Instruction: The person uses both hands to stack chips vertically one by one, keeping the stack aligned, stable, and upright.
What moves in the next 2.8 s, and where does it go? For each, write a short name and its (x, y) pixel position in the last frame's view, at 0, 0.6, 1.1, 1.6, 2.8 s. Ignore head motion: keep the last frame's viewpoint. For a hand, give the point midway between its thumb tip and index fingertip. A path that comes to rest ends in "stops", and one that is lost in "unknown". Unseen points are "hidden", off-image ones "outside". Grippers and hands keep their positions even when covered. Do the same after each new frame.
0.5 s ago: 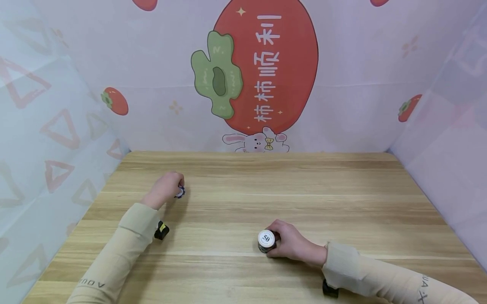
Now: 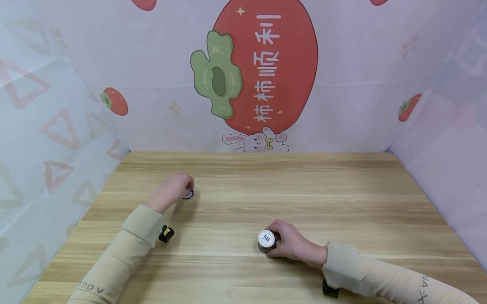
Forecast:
blue and white poker chip: (188, 194) (207, 201) (221, 211) (232, 221) (257, 232)
left hand: (184, 191) (204, 200) (219, 210) (232, 221) (252, 230)

